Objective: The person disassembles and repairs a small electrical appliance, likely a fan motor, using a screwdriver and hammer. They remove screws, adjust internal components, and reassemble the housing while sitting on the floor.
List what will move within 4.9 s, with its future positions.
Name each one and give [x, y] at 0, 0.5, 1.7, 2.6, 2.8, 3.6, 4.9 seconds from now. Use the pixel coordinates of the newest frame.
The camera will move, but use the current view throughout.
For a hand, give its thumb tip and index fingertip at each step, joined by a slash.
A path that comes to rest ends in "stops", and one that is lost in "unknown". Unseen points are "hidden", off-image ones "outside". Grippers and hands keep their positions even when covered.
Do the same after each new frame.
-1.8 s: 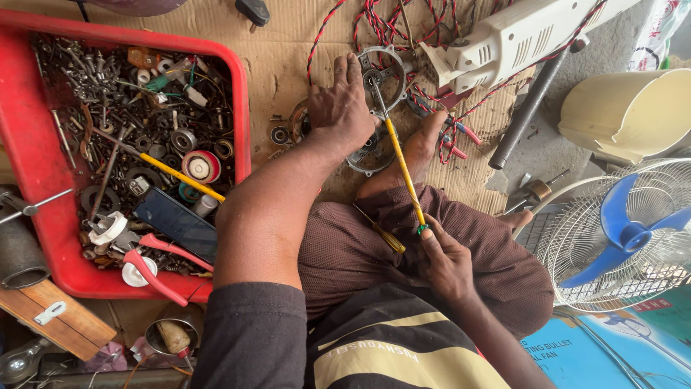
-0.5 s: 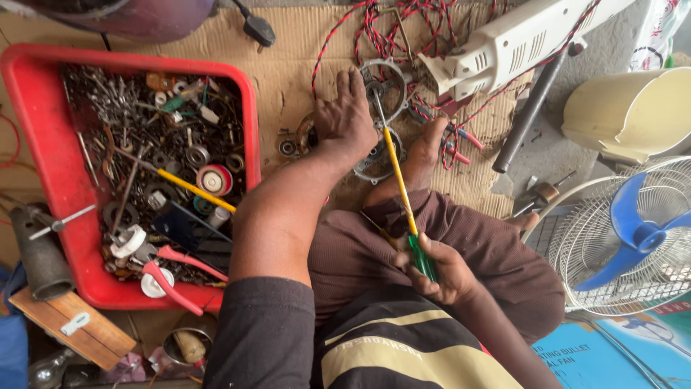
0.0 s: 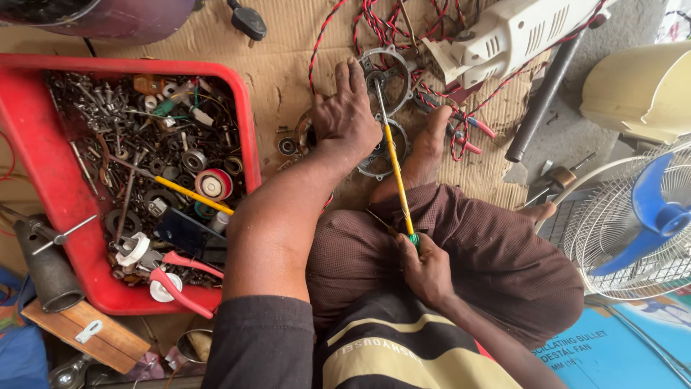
long yellow screwdriver shaft: [396, 171] [412, 172] [394, 163] [387, 165] [397, 169] [458, 133] [437, 157]
green screwdriver handle: [415, 244] [441, 259] [413, 257] [418, 264] [419, 265] [550, 204] [490, 230]
left hand: [367, 122]/[347, 56] [373, 122]/[351, 56] [369, 120]/[353, 62] [369, 124]/[349, 64] [372, 125]/[348, 67] [384, 123]/[353, 70] unknown
right hand: [402, 239]/[406, 249] [440, 240]/[424, 239] [415, 232]/[397, 245] [394, 228]/[394, 244] [417, 238]/[401, 237] [530, 217]/[543, 195] [491, 241]/[487, 216]

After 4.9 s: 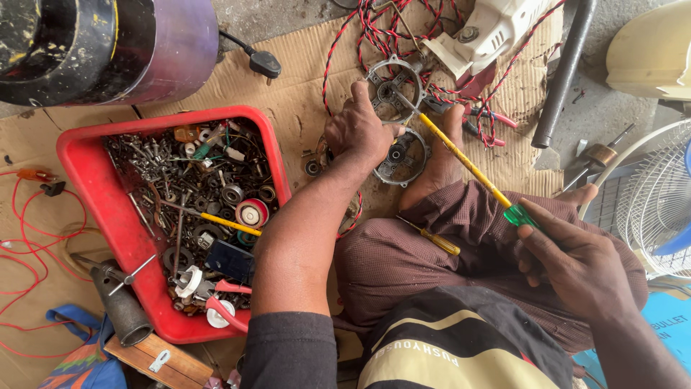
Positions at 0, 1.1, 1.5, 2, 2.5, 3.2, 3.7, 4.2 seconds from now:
long yellow screwdriver shaft: [458, 155] [443, 161] [438, 150] [420, 161] [419, 173] [424, 168] [439, 164] [432, 161]
green screwdriver handle: [526, 221] [502, 239] [486, 219] [462, 245] [446, 240] [465, 248] [477, 222] [471, 228]
round metal motor housing: hidden [392, 89] [393, 72] [385, 83] [390, 89] [386, 84] [396, 83] [396, 81]
right hand: [528, 233]/[521, 207] [491, 250]/[496, 219] [490, 231]/[487, 208] [459, 222]/[437, 231] [437, 237]/[443, 251] [471, 228]/[448, 240] [469, 225]/[466, 241] [458, 229]/[473, 234]

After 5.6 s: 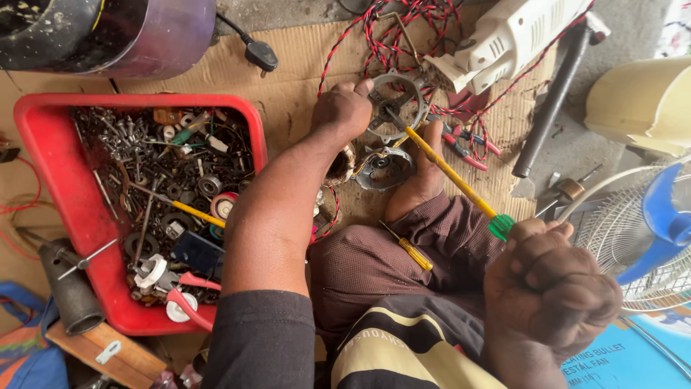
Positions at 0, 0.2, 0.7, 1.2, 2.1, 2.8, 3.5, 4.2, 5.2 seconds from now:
long yellow screwdriver shaft: [446, 169] [449, 166] [466, 161] [467, 158] [447, 153] [562, 188] [490, 184] [490, 258] [458, 248]
green screwdriver handle: [503, 229] [508, 228] [529, 222] [548, 209] [530, 200] [637, 272] [549, 252] [550, 322] [550, 335]
white plastic fan stand: [518, 35] [518, 35] [518, 35] [518, 35] [518, 35] [518, 35] [518, 35] [518, 35] [536, 29]
left hand: [365, 80]/[353, 94] [366, 82]/[354, 98] [369, 85]/[354, 103] [369, 87]/[357, 104] [391, 117]/[363, 90] [399, 120]/[358, 79] [392, 129]/[361, 83] [362, 115]/[361, 91] [376, 124]/[368, 102]
right hand: [590, 296]/[556, 294] [559, 284]/[555, 296] [551, 291]/[576, 284] [563, 252]/[583, 247] [544, 152]/[532, 154] [684, 218]/[662, 230] [567, 211]/[560, 209] [579, 279]/[557, 280] [561, 288]/[548, 283]

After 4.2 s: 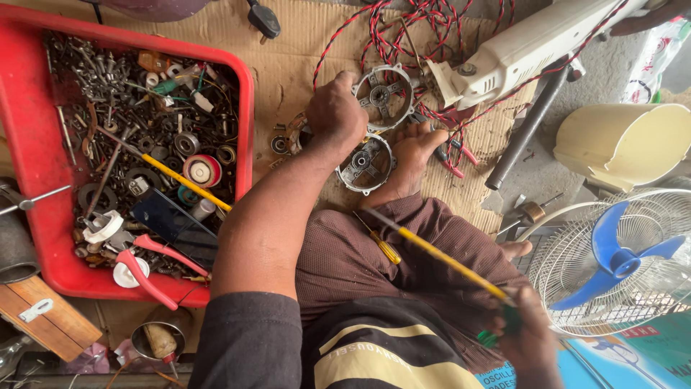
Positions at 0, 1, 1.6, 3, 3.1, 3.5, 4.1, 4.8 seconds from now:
long yellow screwdriver shaft: [453, 264] [420, 248] [480, 258] [452, 278] [452, 280] [455, 315] [436, 310] [436, 310]
green screwdriver handle: [497, 330] [488, 336] hidden [511, 339] [513, 346] hidden hidden [418, 182]
white plastic fan stand: [534, 49] [520, 50] [461, 69] [461, 69] [461, 69] [461, 69] [461, 69] [513, 47]
left hand: [351, 103]/[353, 78] [365, 113]/[360, 89] [444, 176]/[433, 143] [185, 269]/[178, 273] [185, 270]/[177, 273] [203, 232]/[191, 226] [363, 95]/[342, 73] [355, 105]/[348, 72]
right hand: [528, 292]/[509, 291] [510, 299]/[498, 293] [529, 274]/[515, 268] [567, 287]/[552, 298] [559, 287]/[538, 290] [560, 334]/[531, 337] [536, 317]/[536, 313] [447, 188]/[451, 179]

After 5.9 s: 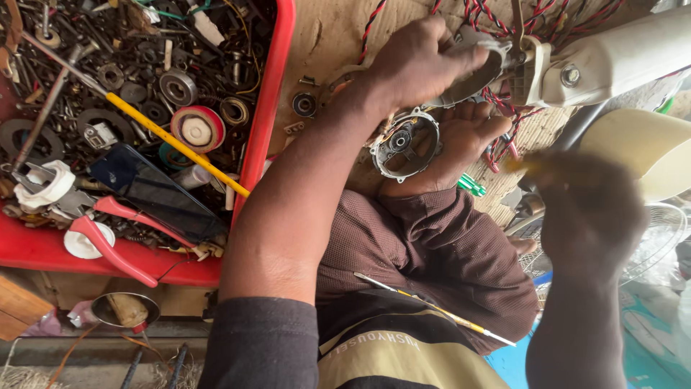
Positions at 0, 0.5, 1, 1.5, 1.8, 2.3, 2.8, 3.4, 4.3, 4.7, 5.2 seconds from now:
round metal motor housing: [466, 73] [470, 74] [473, 78] [476, 80] [489, 87] [480, 91] [479, 98] [486, 91] [481, 97] [488, 102] [472, 131]
small yellow screwdriver: [527, 164] [495, 76] [527, 67] [479, 67] [509, 62] [489, 59] [483, 73] [501, 109] [495, 110] [497, 139] [487, 146]
white plastic fan stand: [615, 59] [626, 48] [646, 33] [667, 16] [674, 22] [686, 31] outside [652, 55] [658, 52] [670, 57] [652, 68]
left hand: [475, 58]/[454, 53] [486, 30]/[472, 42] [528, 40]/[508, 51] [489, 53]/[475, 62] [505, 46]/[475, 61] [486, 48]/[468, 57] [483, 49]/[465, 65] [496, 57]/[472, 67] [498, 68]/[469, 67] [550, 70]/[506, 70] [527, 112]/[519, 104]
right hand: [540, 179]/[559, 163] [502, 85]/[526, 67] [464, 80]/[470, 61] [501, 61]/[521, 48] [537, 40]/[564, 26] [489, 44]/[514, 20] [507, 60]/[520, 45] [514, 126]/[522, 111] [499, 124]/[498, 103] [495, 142]/[503, 113] [483, 155]/[482, 134]

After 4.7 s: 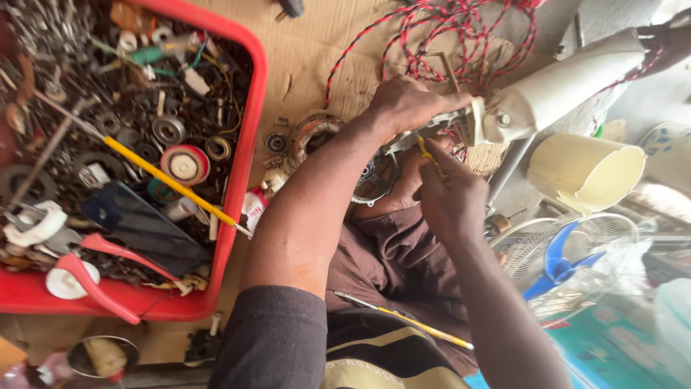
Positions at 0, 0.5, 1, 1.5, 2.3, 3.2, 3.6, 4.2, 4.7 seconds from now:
round metal motor housing: [426, 130] [422, 155] [421, 144] [424, 137] [421, 143] [438, 138] [430, 142] [465, 171] [480, 179]
small yellow screwdriver: [430, 158] [424, 165] [418, 171] [415, 186] [414, 179] [512, 151] [542, 94] [513, 201] [464, 235]
white plastic fan stand: [561, 86] [561, 97] [512, 121] [512, 127] [507, 110] [541, 84] [516, 48] [530, 88] hidden
left hand: [463, 101]/[434, 102] [455, 135]/[449, 129] [456, 127]/[449, 133] [453, 118]/[449, 135] [473, 140]/[462, 120] [440, 164]/[441, 138] [454, 153]/[462, 131] [480, 147]/[477, 135] [503, 168]/[492, 151]
right hand: [426, 160]/[430, 136] [420, 172]/[419, 155] [416, 177]/[418, 158] [430, 179]/[417, 166] [428, 178]/[415, 172] [509, 131]/[513, 132] [509, 81]/[525, 89] [528, 197]/[525, 176] [470, 254]/[466, 237]

